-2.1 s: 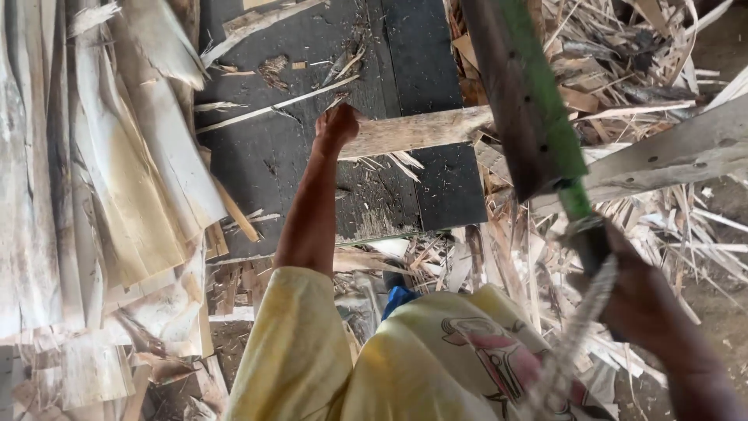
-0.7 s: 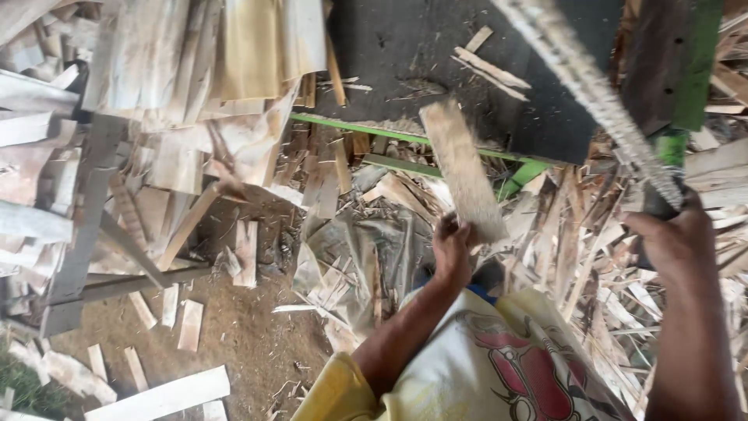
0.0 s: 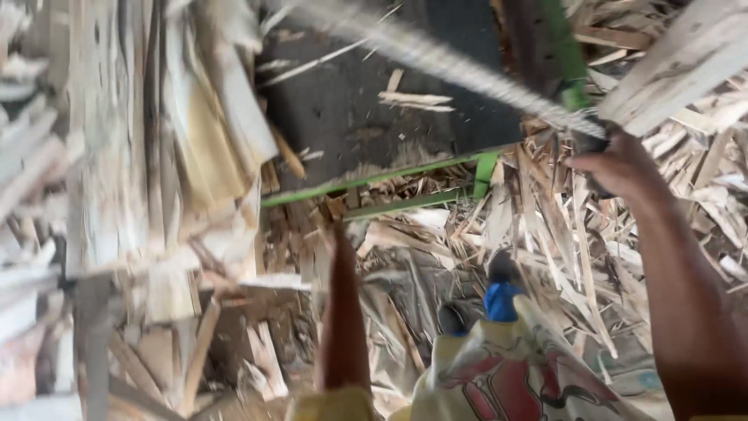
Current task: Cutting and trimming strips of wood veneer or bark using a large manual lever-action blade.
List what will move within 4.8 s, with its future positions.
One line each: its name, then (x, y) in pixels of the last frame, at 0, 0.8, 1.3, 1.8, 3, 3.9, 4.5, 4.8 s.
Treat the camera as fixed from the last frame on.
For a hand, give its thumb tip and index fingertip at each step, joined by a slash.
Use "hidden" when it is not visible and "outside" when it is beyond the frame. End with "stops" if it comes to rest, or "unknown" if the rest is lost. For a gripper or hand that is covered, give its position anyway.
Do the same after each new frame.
green lever cutting blade: (547, 47) outside outside outside hidden hidden hidden hidden
bunch of pale grey-streaked veneer sheets: (107, 129) (107, 129) (107, 129) (107, 129) (107, 129) (114, 135) (96, 111) (110, 107)
left hand: (362, 223)/(365, 222) (452, 176)/(449, 171) unknown
right hand: (569, 161)/(584, 136) (521, 114)/(532, 102) (531, 72)/(532, 75) (577, 63)/(573, 62) (423, 231)/(424, 224) (297, 207)/(295, 205) (182, 193)/(199, 181) (199, 169)/(224, 161)

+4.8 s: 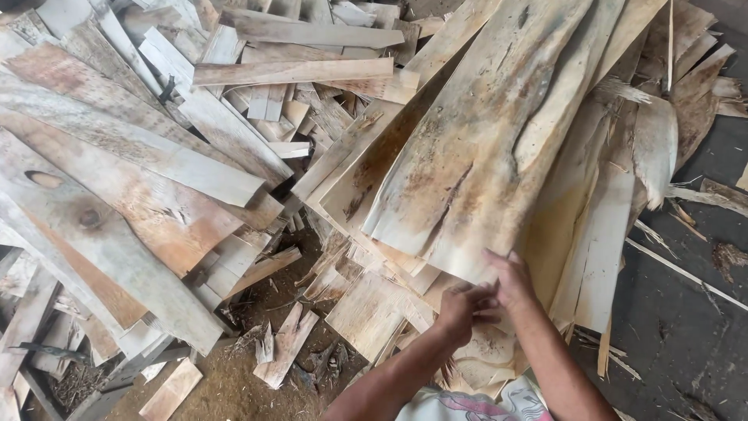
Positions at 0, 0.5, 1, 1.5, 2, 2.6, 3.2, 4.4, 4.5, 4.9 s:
bunch of pale grey-streaked veneer sheets: (497, 129) (468, 137) (462, 140) (453, 127) (455, 109) (437, 86) (460, 81) (460, 84) (468, 81) (453, 100)
forked stained veneer sheet: hidden hidden hidden hidden hidden hidden hidden (461, 176) (462, 179) (500, 164)
long tan veneer sheet with knot: hidden hidden hidden hidden (448, 164) (454, 144) (487, 131) (641, 201) stops
left hand: (485, 284)/(490, 291) (442, 284)/(416, 243) (408, 274)/(415, 239) (407, 249)/(408, 236) (365, 188)/(367, 186) (360, 135)/(358, 117) (347, 130)/(337, 117) (367, 136)/(355, 127) (365, 142)/(357, 131) (351, 119)/(347, 111)
right hand: (486, 248)/(492, 249) (423, 263)/(428, 249) (458, 283)/(463, 269) (433, 265)/(442, 251) (400, 232)/(414, 220) (382, 221)/(401, 224) (414, 219)/(420, 217) (434, 237)/(483, 228) (423, 234)/(437, 239) (478, 210)/(483, 219)

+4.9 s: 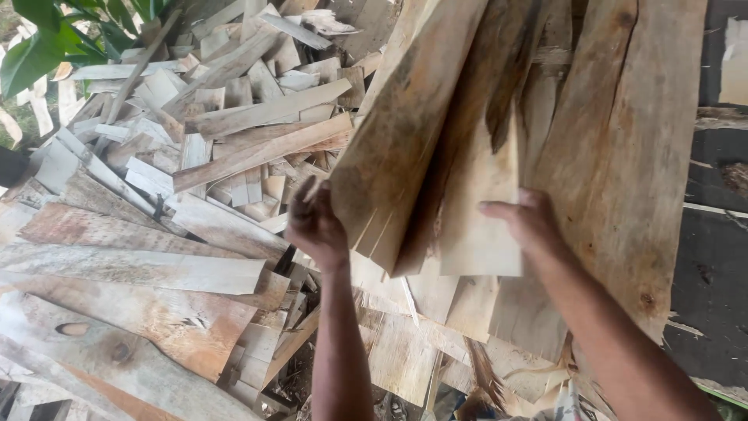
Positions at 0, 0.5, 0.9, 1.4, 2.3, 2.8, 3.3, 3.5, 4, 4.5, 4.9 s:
bunch of pale grey-streaked veneer sheets: (403, 129) (416, 151) (449, 146) (453, 138) (524, 170) (541, 181) (500, 155) stops
forked stained veneer sheet: (485, 152) (599, 210) (606, 203) (651, 192) (676, 199) (694, 204) (718, 204) outside (692, 180) (619, 183) (647, 184)
long tan veneer sheet with knot: (643, 164) (643, 164) (643, 164) (643, 164) (643, 164) (643, 164) (643, 164) (643, 164) (643, 164) (711, 194) (725, 198)
left hand: (318, 185)/(311, 178) (283, 244)/(277, 244) (406, 287)/(391, 278) (394, 324)/(388, 309) (442, 304)/(453, 304) (487, 326)/(492, 329) (534, 365)/(522, 365) (557, 374)/(542, 335) (572, 376)/(541, 330) (555, 367)/(556, 332) (540, 358)/(533, 323)
right hand: (483, 209)/(493, 213) (719, 350)/(717, 349) (668, 345)/(684, 351) outside unknown

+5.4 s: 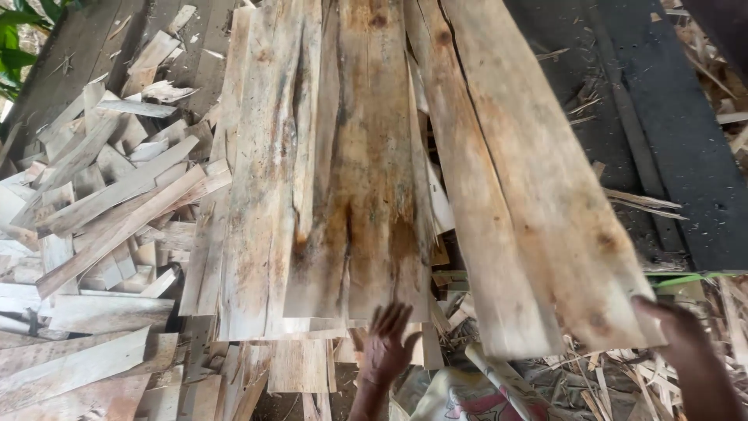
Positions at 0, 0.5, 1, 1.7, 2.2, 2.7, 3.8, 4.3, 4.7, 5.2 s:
long tan veneer sheet with knot: (538, 175) (524, 180) (534, 199) (549, 216) (591, 199) (584, 169) (561, 176) (599, 200) (561, 179) (544, 156)
narrow tan veneer strip: (473, 187) (463, 185) (464, 201) (463, 218) (436, 210) (436, 190) stops
left hand: (422, 327)/(412, 307) (471, 302)/(468, 294) (475, 300)/(470, 299) (466, 285)/(470, 285) (442, 290)/(434, 285) (473, 310)/(441, 274) (541, 304)/(515, 277) (598, 302)/(604, 295) (614, 322)/(613, 313) (669, 267)/(626, 255)
right hand: (632, 319)/(635, 297) (592, 316)/(619, 298) (606, 345)/(602, 346) (612, 321)/(613, 324) (620, 322)/(618, 321) (621, 287)/(659, 277) (620, 307)/(643, 284) (676, 339)/(662, 314) (666, 354)/(645, 321) (649, 328)/(616, 315)

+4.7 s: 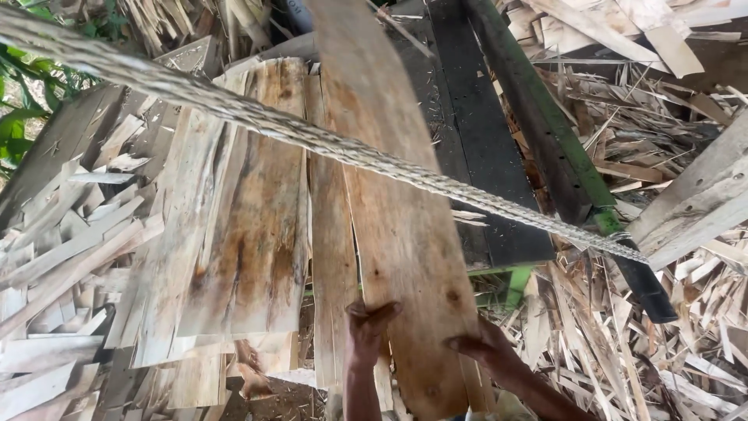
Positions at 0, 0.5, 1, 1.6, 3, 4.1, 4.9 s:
green lever cutting blade: (547, 129) (547, 129) (547, 129) (547, 129) (525, 139) (532, 154) (530, 156)
long tan veneer sheet with knot: (397, 210) (399, 192) (440, 197) (485, 177) (484, 182) (475, 163) (455, 184)
left hand: (384, 310)/(394, 305) (457, 269)/(443, 265) (465, 316)/(460, 316) (500, 328)/(505, 317) (492, 315)/(475, 287) (496, 247)/(487, 241) (464, 287)/(455, 280)
right hand: (456, 338)/(461, 317) (471, 324)/(467, 319) (505, 318)/(504, 295) (562, 313)/(562, 300) (585, 308)/(594, 292) (604, 309)/(608, 287) (595, 302)/(601, 280)

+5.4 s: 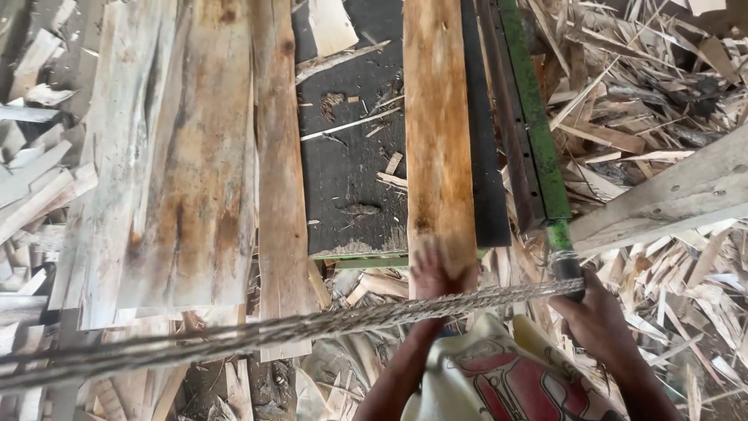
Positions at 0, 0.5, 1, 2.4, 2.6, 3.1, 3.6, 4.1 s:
green lever cutting blade: (526, 117) (531, 105) (532, 108) (560, 188) (553, 160) (526, 105) (533, 105) (523, 109)
long tan veneer sheet with knot: (438, 140) (437, 118) (449, 133) (504, 125) (485, 127) (442, 143) (460, 147) (462, 152)
left hand: (472, 270)/(431, 237) (461, 250)/(451, 217) (416, 239)/(413, 212) (462, 262)/(442, 220) (462, 262)/(440, 225) (437, 278)/(424, 244) (451, 291)/(440, 257) (456, 284)/(447, 249)
right hand: (550, 297)/(566, 282) (550, 290)/(565, 285) (547, 293)/(563, 286) (551, 294)/(563, 284) (551, 296)/(562, 287) (551, 297)/(562, 287) (575, 303)/(575, 284) (564, 295)/(567, 280)

